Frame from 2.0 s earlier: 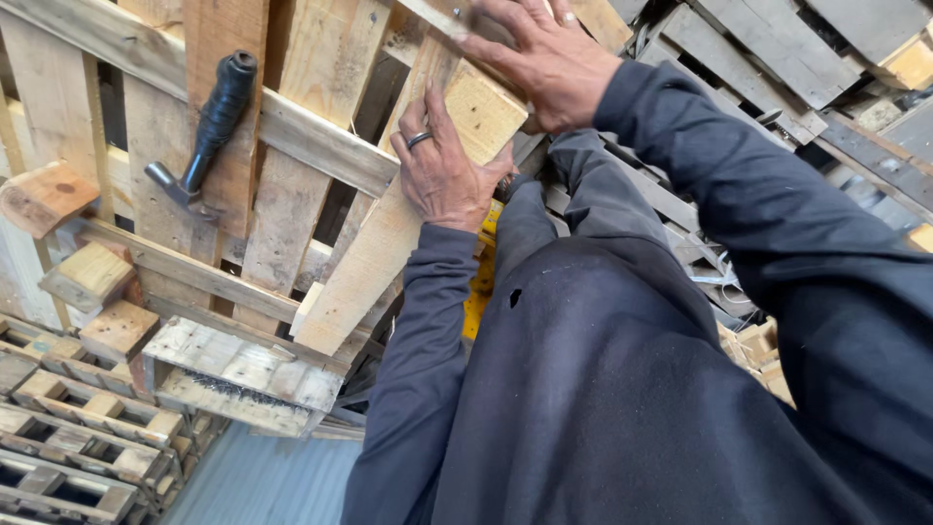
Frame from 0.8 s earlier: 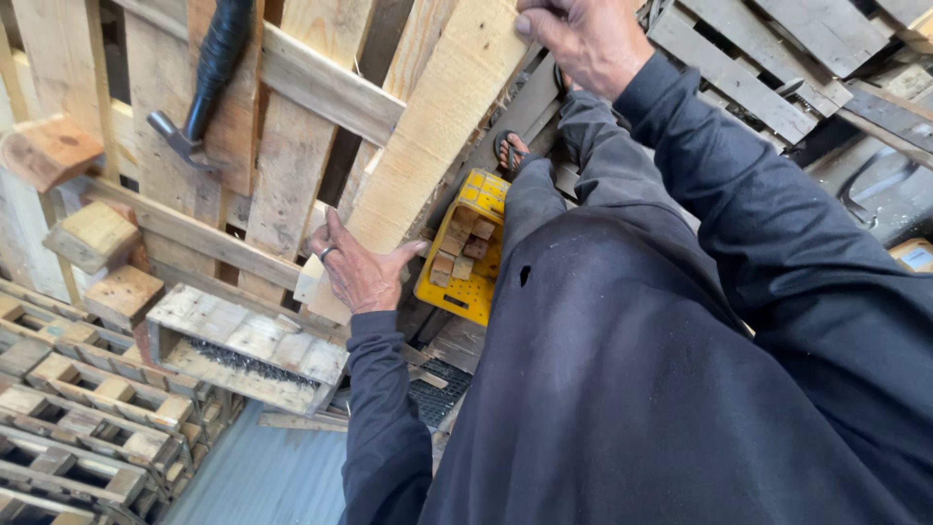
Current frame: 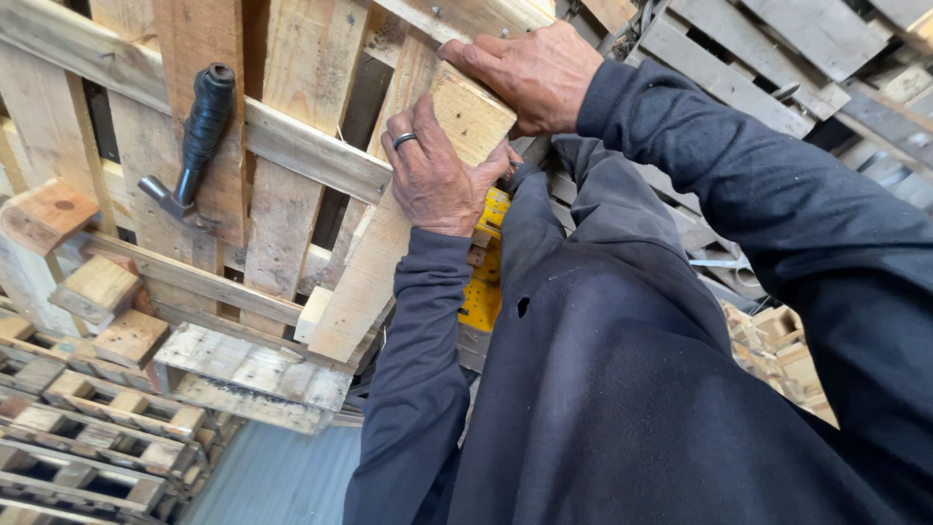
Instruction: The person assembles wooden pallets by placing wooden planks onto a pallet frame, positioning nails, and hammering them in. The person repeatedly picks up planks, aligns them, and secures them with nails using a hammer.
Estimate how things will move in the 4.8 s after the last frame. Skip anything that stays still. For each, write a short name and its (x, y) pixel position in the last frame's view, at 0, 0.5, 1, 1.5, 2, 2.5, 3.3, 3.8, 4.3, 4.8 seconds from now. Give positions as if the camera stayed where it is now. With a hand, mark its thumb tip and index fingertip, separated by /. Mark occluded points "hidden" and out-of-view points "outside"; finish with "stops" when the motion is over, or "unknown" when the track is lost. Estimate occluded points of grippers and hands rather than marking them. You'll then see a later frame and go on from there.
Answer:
long pale wooden plank: (394, 226) (398, 220) (378, 224) (378, 224) (378, 224) (378, 224) (392, 208) (392, 207) stops
claw hammer with black handle: (197, 153) (197, 153) (277, 155) (382, 158) (588, 156) (600, 171) (623, 193) (611, 183) (608, 175) (752, 298)
single steel nail: hidden hidden (330, 233) (351, 256) (476, 72) (504, 68) hidden hidden hidden hidden
left hand: (510, 128)/(428, 84) (430, 131)/(381, 108) (316, 237)/(303, 219) (350, 252)/(344, 232) (490, 78)/(481, 63) (511, 71)/(511, 53) (521, 83)/(438, 23) (518, 83)/(439, 26) (521, 80)/(441, 27) (462, 77)/(373, 43)
right hand: (492, 107)/(449, 36) (540, 59)/outside (327, 100)/(316, 74) (460, 225)/(462, 193) (579, 230)/(599, 227) (586, 243)/(604, 234) (603, 269)/(607, 260) (597, 261)/(605, 253) (601, 250)/(609, 247) (680, 374)/(657, 304)

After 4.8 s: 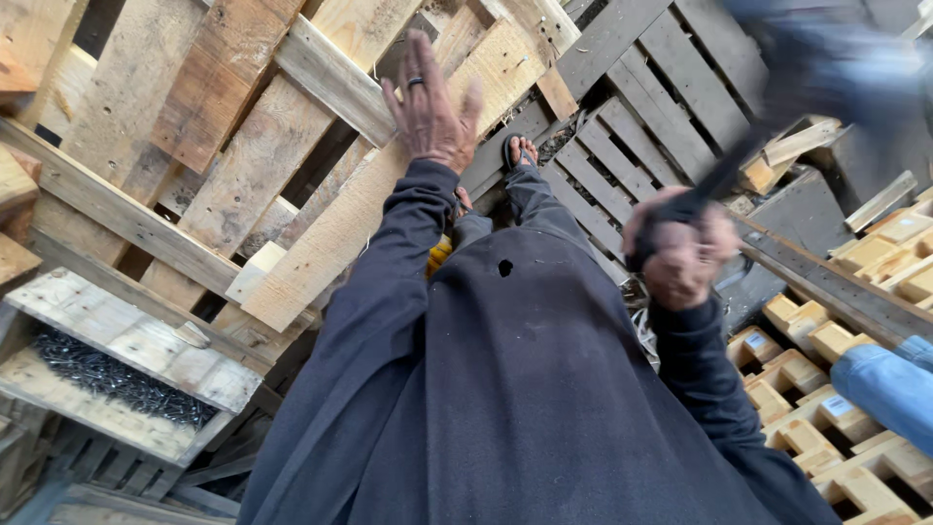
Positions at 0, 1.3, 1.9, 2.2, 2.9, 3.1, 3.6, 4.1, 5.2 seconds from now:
long pale wooden plank: (386, 178) (399, 177) (391, 169) (380, 157) stops
claw hammer with black handle: (751, 146) hidden (545, 48) (351, 1) (231, 80) stops
left hand: (479, 80)/(420, 29) (453, 73)/(435, 55) (434, 43)/(409, 3) (365, 114)/(338, 94) (173, 363)/(157, 365) (183, 359)/(171, 358) (201, 334)/(201, 334) (156, 374)/(152, 364) (154, 393)/(156, 371)

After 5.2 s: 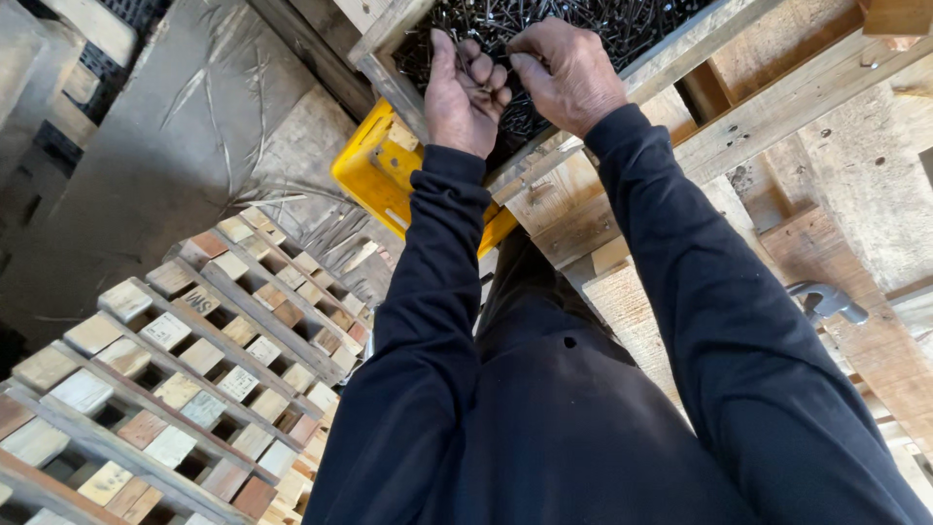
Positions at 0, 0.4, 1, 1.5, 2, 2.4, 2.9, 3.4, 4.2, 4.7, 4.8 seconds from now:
claw hammer with black handle: (819, 303) (819, 303) (819, 303) (819, 303) (819, 303) (819, 303) (819, 303) (737, 344) (636, 514) (660, 511) outside
handful of steel nails: (478, 90) (468, 98) (464, 90) (527, 101) (721, 286) (750, 405) (722, 421) (707, 337) (708, 418) (714, 449) (710, 447)
left hand: (436, 34)/(474, 52) (432, 39)/(466, 51) (429, 44)/(463, 51) (482, 45)/(516, 53) (718, 233)/(734, 263) (764, 341)/(782, 363) (718, 422)/(722, 414) (713, 343)/(705, 335) (709, 427)/(707, 422) (710, 456)/(719, 452) (709, 455)/(716, 450)
right hand: (517, 59)/(517, 50) (522, 62)/(524, 41) (519, 56)/(529, 52) (635, 116)/(634, 116) (723, 320)/(732, 311) (751, 447)/(750, 439) (726, 447)/(726, 439) (691, 363)/(745, 350) (578, 483)/(573, 482) (602, 493)/(594, 491) (624, 511)/(616, 509)

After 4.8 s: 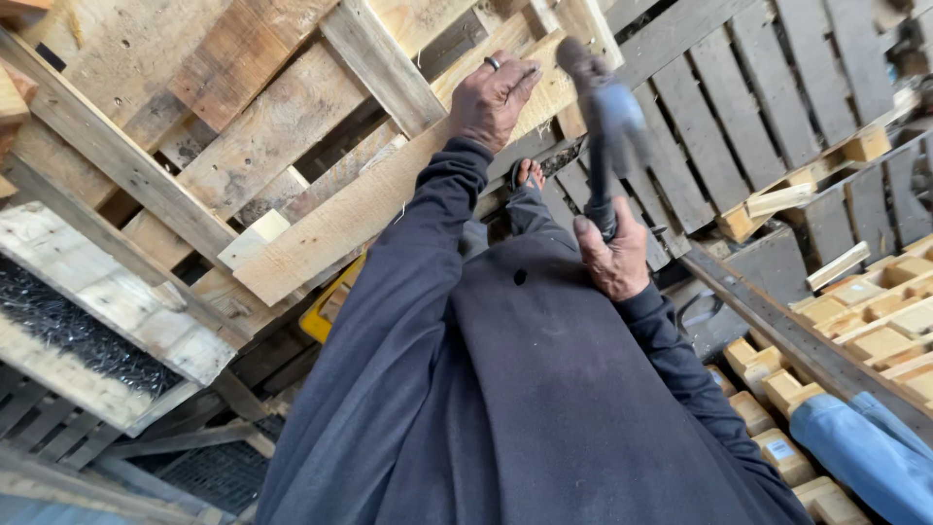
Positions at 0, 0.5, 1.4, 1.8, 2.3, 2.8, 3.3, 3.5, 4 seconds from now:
long pale wooden plank: (408, 175) (414, 167) (417, 167) (404, 174) (421, 143) (441, 150) (454, 152) (454, 147) (430, 146)
claw hammer with black handle: (601, 153) (652, 129) (829, 160) (593, 133) (535, 137) (360, 105) stops
left hand: (537, 77)/(532, 65) (451, 34)/(455, 18) (463, 17)/(449, 13) (457, 8)/outside (396, 152)/(364, 136) (420, 204)/(361, 153) (424, 211)/(366, 163) (424, 208)/(361, 159) (413, 196)/(356, 160)
right hand: (579, 216)/(591, 216) (609, 198)/(613, 196) (685, 204)/(688, 178) (584, 193)/(591, 201) (535, 197)/(555, 185) (455, 158)/(469, 153) (430, 183)/(412, 122) (442, 178)/(426, 140) (437, 178)/(429, 149)

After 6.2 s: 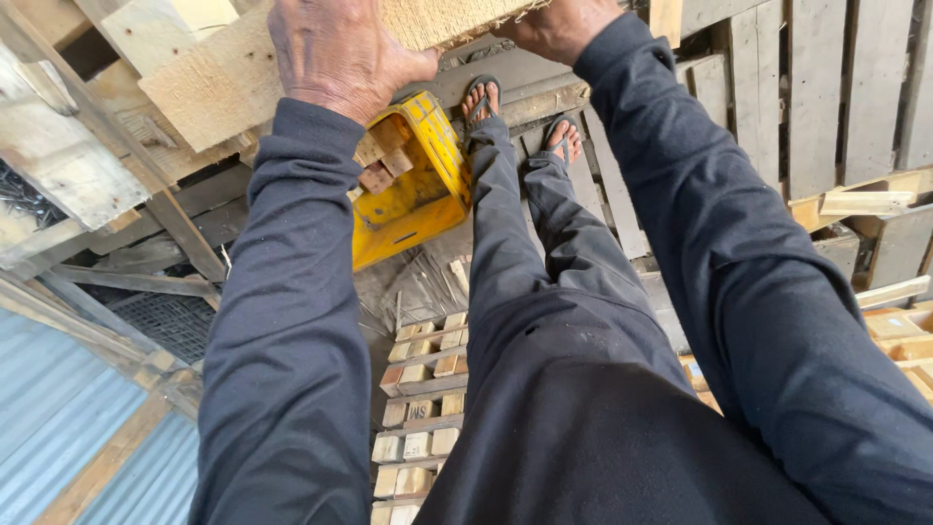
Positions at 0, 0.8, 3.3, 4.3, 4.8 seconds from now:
right hand: (492, 23)/(485, 7) outside unknown

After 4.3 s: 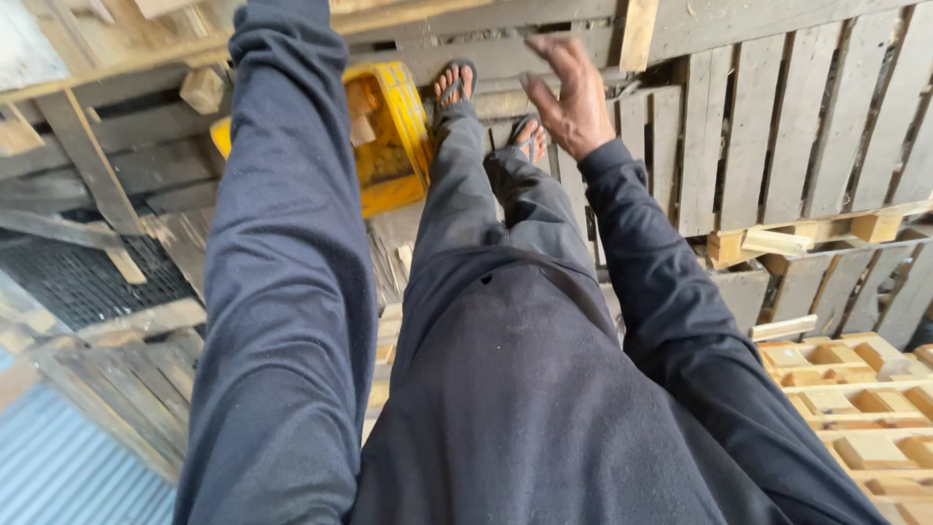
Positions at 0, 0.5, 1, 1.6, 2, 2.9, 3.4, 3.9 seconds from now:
claw hammer with black handle: hidden hidden outside (553, 10) hidden outside outside outside

